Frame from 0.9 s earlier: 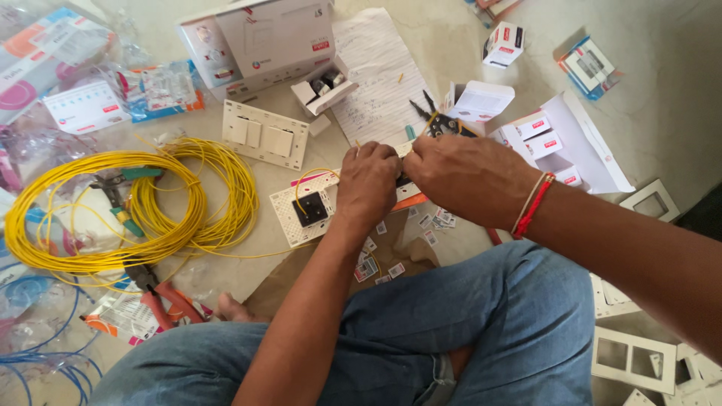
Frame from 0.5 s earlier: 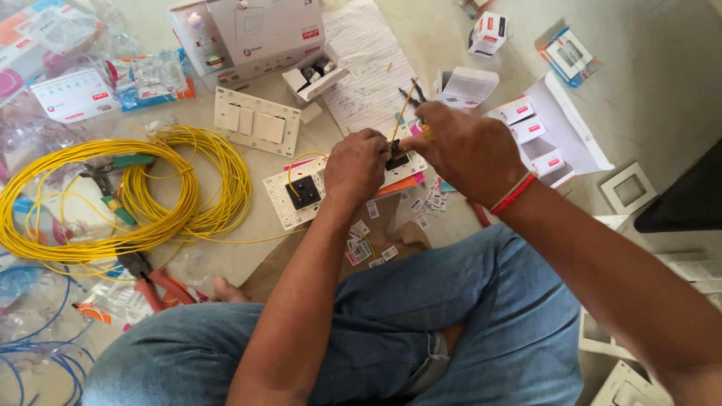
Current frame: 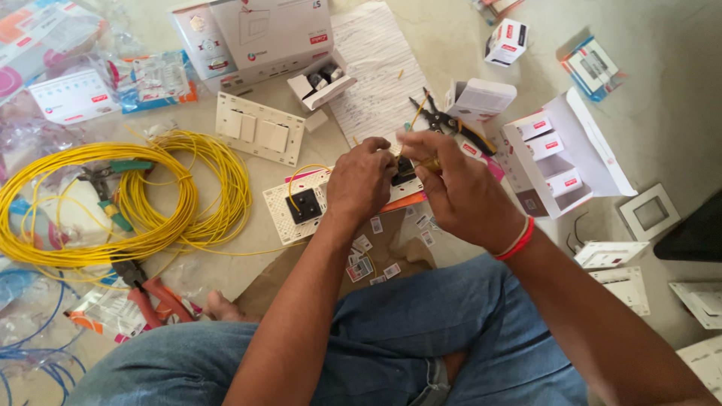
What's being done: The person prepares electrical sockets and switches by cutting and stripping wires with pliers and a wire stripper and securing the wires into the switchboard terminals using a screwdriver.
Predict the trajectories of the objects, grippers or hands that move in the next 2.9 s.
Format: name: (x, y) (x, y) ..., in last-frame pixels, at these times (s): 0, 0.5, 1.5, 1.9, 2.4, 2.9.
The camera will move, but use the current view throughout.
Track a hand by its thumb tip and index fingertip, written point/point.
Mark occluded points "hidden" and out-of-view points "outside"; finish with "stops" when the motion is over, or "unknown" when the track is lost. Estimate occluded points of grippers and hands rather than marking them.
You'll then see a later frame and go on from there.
right hand: (414, 164)/(412, 139) (410, 161)/(422, 132) (417, 165)/(435, 129) (416, 156)/(433, 125) (419, 163)/(419, 137) (417, 163)/(421, 139)

